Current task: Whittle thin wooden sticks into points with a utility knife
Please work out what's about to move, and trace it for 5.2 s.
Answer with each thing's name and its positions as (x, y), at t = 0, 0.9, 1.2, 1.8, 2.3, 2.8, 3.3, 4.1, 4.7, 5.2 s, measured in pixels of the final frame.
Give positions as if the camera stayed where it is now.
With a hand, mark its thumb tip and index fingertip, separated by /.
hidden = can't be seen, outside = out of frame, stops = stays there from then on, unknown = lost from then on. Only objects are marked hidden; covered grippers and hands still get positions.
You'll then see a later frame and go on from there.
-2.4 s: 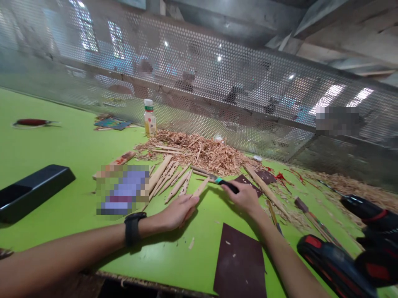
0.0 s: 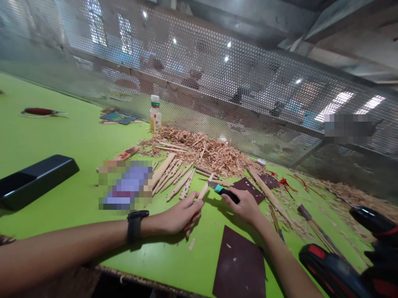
black and green utility knife: (225, 192) (219, 198) (233, 184) (222, 195) (225, 196) (243, 183) (234, 186) (238, 184) (230, 189) (228, 191)
thin wooden stick: (201, 196) (203, 194) (204, 193) (202, 192) (202, 194) (208, 207) (201, 192) (204, 198) (176, 177) (175, 174)
left hand: (208, 200)/(199, 208) (207, 200)/(199, 210) (206, 198)/(198, 210) (203, 193)/(199, 207) (205, 195)/(197, 207) (209, 209)/(199, 224) (203, 195)/(198, 205) (205, 202)/(198, 213) (184, 175)/(185, 186) (190, 177)/(187, 183)
right hand: (222, 195)/(223, 196) (216, 202)/(218, 202) (229, 187)/(231, 189) (219, 200)/(221, 201) (223, 200)/(226, 200) (239, 185)/(241, 187) (230, 189)/(232, 191) (234, 187)/(236, 189) (228, 193)/(229, 192) (226, 195)/(227, 193)

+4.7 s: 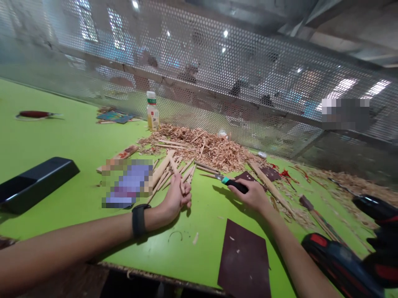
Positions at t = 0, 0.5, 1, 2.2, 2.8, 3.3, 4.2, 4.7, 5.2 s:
black and green utility knife: (231, 183) (229, 185) (229, 185) (221, 189) (228, 183) (219, 192) (218, 190) (242, 176) (222, 189)
thin wooden stick: (177, 174) (175, 170) (172, 173) (203, 184) (201, 185) (201, 184) (202, 185) (209, 198) (202, 184)
left hand: (184, 171)/(186, 182) (191, 173)/(188, 180) (186, 170)/(184, 183) (203, 187)/(201, 200) (205, 190)/(200, 199) (205, 195)/(199, 199) (203, 185)/(199, 196) (209, 201)/(199, 214) (206, 189)/(205, 192)
right hand: (229, 187)/(230, 186) (228, 189)/(229, 188) (227, 189)/(229, 187) (217, 194)/(221, 193) (225, 187)/(227, 188) (216, 197)/(222, 201) (217, 194)/(223, 197) (238, 178)/(240, 182) (220, 193)/(226, 196)

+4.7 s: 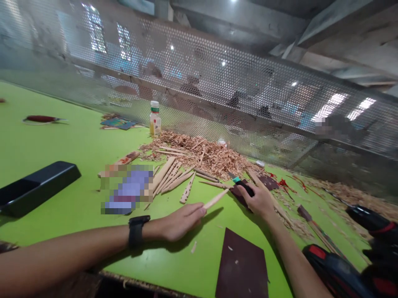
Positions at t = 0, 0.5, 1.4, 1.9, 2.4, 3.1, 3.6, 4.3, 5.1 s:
black and green utility knife: (241, 184) (222, 196) (226, 194) (225, 193) (227, 190) (219, 197) (222, 197) (219, 194) (233, 182)
thin wooden stick: (208, 205) (202, 191) (202, 193) (201, 192) (200, 193) (198, 192) (202, 194) (202, 192) (205, 191)
left hand: (208, 208)/(199, 221) (205, 196)/(204, 199) (203, 192)/(200, 203) (202, 192)/(199, 202) (205, 197)/(200, 209) (202, 192)/(197, 201) (206, 196)/(196, 207) (206, 195)/(195, 211) (211, 204)/(199, 211)
right hand: (237, 186)/(239, 190) (219, 200)/(225, 204) (223, 197)/(228, 201) (223, 196)/(227, 198) (227, 192)/(230, 196) (217, 200)/(220, 205) (220, 200)/(221, 202) (218, 198)/(218, 196) (233, 185)/(233, 186)

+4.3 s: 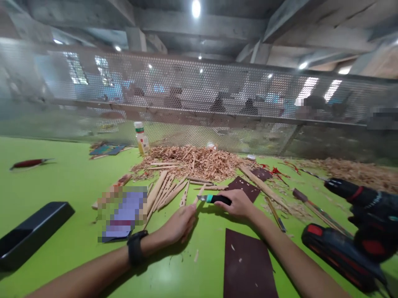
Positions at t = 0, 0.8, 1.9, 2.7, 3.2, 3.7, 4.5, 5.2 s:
black and green utility knife: (215, 199) (226, 183) (214, 202) (214, 200) (213, 199) (234, 176) (208, 204) (209, 201)
left hand: (200, 203)/(193, 221) (204, 210)/(196, 220) (202, 205)/(196, 211) (201, 206)/(199, 213) unknown
right hand: (215, 203)/(215, 200) (226, 187)/(227, 187) (213, 206)/(218, 206) (212, 205)/(217, 203) (211, 203)/(217, 201) (232, 178)/(235, 182) (207, 211)/(214, 210) (207, 206)/(213, 205)

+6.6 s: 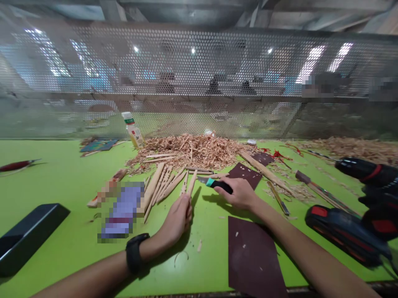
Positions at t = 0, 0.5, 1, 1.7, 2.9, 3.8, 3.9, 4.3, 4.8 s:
black and green utility knife: (216, 184) (217, 181) (212, 191) (211, 195) (209, 197) (220, 180) (212, 189) (209, 196) (226, 171)
right hand: (215, 188)/(217, 187) (216, 186)/(219, 187) (211, 195)/(215, 194) (210, 201)/(214, 198) (209, 202)/(214, 201) (217, 183)/(221, 185) (211, 193)/(216, 194) (206, 202)/(212, 202) (223, 172)/(227, 179)

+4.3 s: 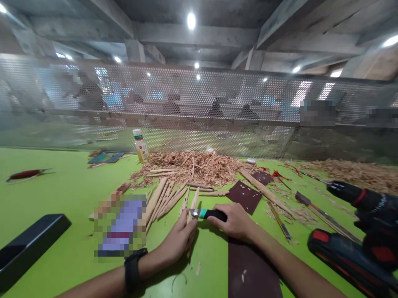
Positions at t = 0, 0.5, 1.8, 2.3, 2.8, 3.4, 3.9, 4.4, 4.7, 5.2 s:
black and green utility knife: (210, 214) (227, 188) (211, 213) (223, 192) (212, 212) (223, 196) (214, 209) (218, 204) (215, 208) (215, 206)
left hand: (200, 216)/(199, 214) (197, 215)/(197, 225) (202, 218)/(199, 223) (205, 226)/(199, 234) (199, 218)/(201, 213) (203, 221)/(204, 213) (199, 215)/(202, 211) (199, 214)/(201, 226) (199, 213)/(199, 227) (200, 215)/(196, 228)
right hand: (207, 220)/(213, 220) (225, 189)/(229, 197) (210, 218)/(216, 218) (221, 195)/(223, 199) (210, 216)/(217, 218) (221, 198)/(224, 201) (212, 213)/(218, 217) (215, 207)/(219, 210) (212, 213)/(218, 215) (213, 210)/(218, 211)

